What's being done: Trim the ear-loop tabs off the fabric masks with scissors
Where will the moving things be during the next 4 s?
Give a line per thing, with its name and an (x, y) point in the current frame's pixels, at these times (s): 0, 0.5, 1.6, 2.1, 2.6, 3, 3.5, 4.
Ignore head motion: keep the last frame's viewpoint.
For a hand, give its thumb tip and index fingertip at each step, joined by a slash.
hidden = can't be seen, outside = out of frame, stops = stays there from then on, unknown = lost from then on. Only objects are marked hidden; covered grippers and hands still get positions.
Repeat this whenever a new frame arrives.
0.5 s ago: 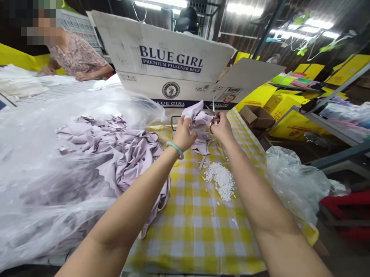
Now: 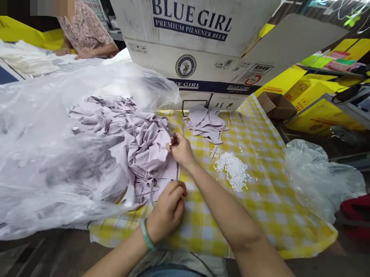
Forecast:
metal scissors with copper handles: (172, 143) (231, 239) (228, 200) (203, 182) (213, 194) (212, 206) (210, 211) (212, 212)
lilac fabric mask: (164, 152) (198, 191) (201, 196) (209, 202) (199, 220) (201, 216) (204, 210) (207, 204)
left hand: (179, 198)/(188, 198) (177, 166)/(185, 158) (207, 212)/(207, 218) (213, 210)/(222, 220) (200, 190)/(209, 203) (199, 194)/(204, 209) (203, 201)/(204, 216) (205, 203)/(209, 216)
right hand: (165, 145)/(171, 142) (222, 238)/(225, 234) (213, 197)/(218, 196) (191, 204)/(195, 196) (191, 204)/(196, 203) (197, 220)/(211, 212) (195, 225)/(216, 223) (197, 222)/(218, 224)

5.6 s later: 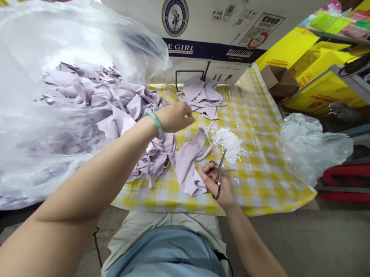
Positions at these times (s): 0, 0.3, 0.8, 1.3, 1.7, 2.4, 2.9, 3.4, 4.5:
metal scissors with copper handles: (219, 170) (206, 165) (210, 145) (206, 170) (203, 179) (204, 181) (216, 180) (225, 175) (166, 111)
lilac fabric mask: (190, 163) (190, 163) (187, 157) (191, 159) (196, 158) (196, 157) (193, 156) (188, 162) (204, 94)
left hand: (184, 116)/(183, 120) (167, 148)/(167, 150) (183, 162)/(180, 175) (190, 160)/(194, 172) (195, 170)/(201, 181) (197, 176)/(206, 182) (212, 171)/(214, 181) (192, 184)/(192, 179) (165, 133)/(169, 129)
right hand: (200, 175)/(203, 173) (193, 168)/(196, 163) (193, 150)/(192, 149) (189, 176)/(194, 170) (188, 189)/(207, 189) (193, 191)/(212, 194) (205, 184)/(222, 194) (212, 179)/(222, 163) (162, 116)/(164, 112)

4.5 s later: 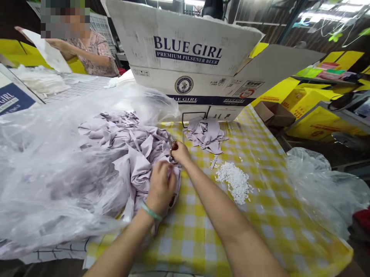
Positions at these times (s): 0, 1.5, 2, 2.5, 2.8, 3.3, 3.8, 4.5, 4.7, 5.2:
metal scissors with copper handles: (173, 147) (203, 228) (203, 229) (214, 226) (247, 214) (228, 210) (213, 189) (192, 207) (199, 220) (200, 219)
lilac fabric mask: (170, 160) (195, 185) (196, 186) (199, 181) (202, 181) (202, 181) (197, 192) (193, 197) (193, 197) (198, 195)
left hand: (173, 170)/(177, 166) (191, 216)/(195, 232) (194, 221)/(196, 238) (209, 215)/(210, 232) (229, 202)/(230, 215) (176, 171)/(180, 173) (194, 216)/(199, 222) (180, 194)/(185, 207) (184, 200)/(188, 214) (188, 206)/(193, 221)
right hand: (170, 151)/(172, 147) (188, 247)/(209, 242) (188, 247)/(211, 246) (201, 234)/(223, 245) (235, 212)/(246, 229) (211, 205)/(220, 199) (199, 198)/(200, 191) (175, 215)/(177, 206) (181, 227)/(192, 215) (183, 235)/(204, 231)

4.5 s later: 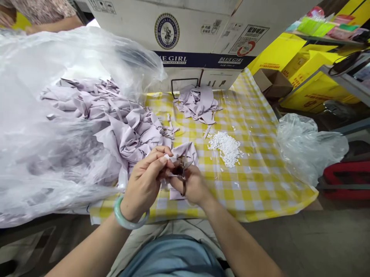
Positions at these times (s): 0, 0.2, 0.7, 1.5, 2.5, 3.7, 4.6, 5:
metal scissors with copper handles: (183, 171) (190, 181) (191, 180) (201, 181) (194, 159) (205, 182) (226, 195) (213, 190)
lilac fabric mask: (182, 160) (183, 161) (187, 159) (187, 159) (187, 157) (197, 98) stops
lilac fabric mask: hidden hidden hidden hidden hidden (178, 148) (185, 166) (175, 165)
left hand: (168, 158)/(174, 169) (173, 164)/(178, 176) (178, 169)/(184, 181) (193, 172)/(195, 183) (189, 154)/(193, 155) (178, 151)/(179, 150) (193, 187)/(194, 199) (178, 180)/(179, 189)
right hand: (165, 178)/(168, 171) (172, 187)/(184, 178) (175, 194)/(195, 190) (188, 190)/(206, 193) (196, 160)/(194, 154) (188, 188)/(199, 186) (203, 195)/(214, 198) (193, 187)/(200, 185)

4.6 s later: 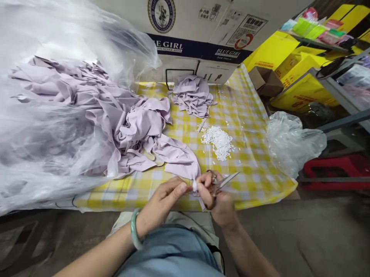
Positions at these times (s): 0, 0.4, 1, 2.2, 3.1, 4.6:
metal scissors with copper handles: (217, 185) (205, 181) (194, 161) (196, 177) (215, 174) (200, 180)
lilac fabric mask: (178, 158) (168, 157) (168, 153) (172, 149) (180, 151) (172, 151)
left hand: (185, 179)/(186, 190) (171, 171)/(171, 180) (170, 174)/(177, 179) (187, 169)/(193, 178) (210, 162)/(211, 173) (191, 174)/(190, 190)
right hand: (195, 186)/(206, 189) (185, 179)/(192, 177) (179, 164)/(189, 162) (182, 191)/(202, 187) (207, 174)/(222, 185) (189, 196)/(207, 188)

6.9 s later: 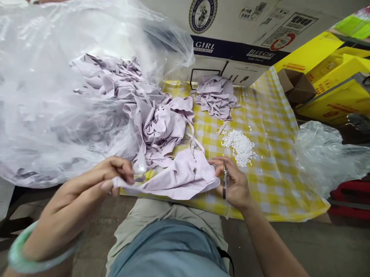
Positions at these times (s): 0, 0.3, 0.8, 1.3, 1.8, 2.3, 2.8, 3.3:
metal scissors with copper handles: (225, 178) (209, 194) (202, 172) (240, 138) (270, 150) (222, 228) (216, 169) (209, 165)
lilac fabric mask: (182, 175) (181, 178) (173, 186) (140, 191) (166, 173) (173, 170) (172, 167) (174, 163)
left hand: (112, 177)/(111, 197) (149, 166)/(149, 154) (161, 183)/(160, 184) (99, 174)/(93, 171) (143, 149)/(141, 136) (199, 181)/(203, 184) (198, 185)/(198, 197) (204, 159)/(207, 171)
right hand: (214, 182)/(217, 179) (211, 200)/(204, 195) (200, 180)/(196, 171) (218, 143)/(226, 142) (232, 170)/(239, 165) (203, 227)/(211, 219) (198, 178)/(205, 174) (195, 174)/(198, 172)

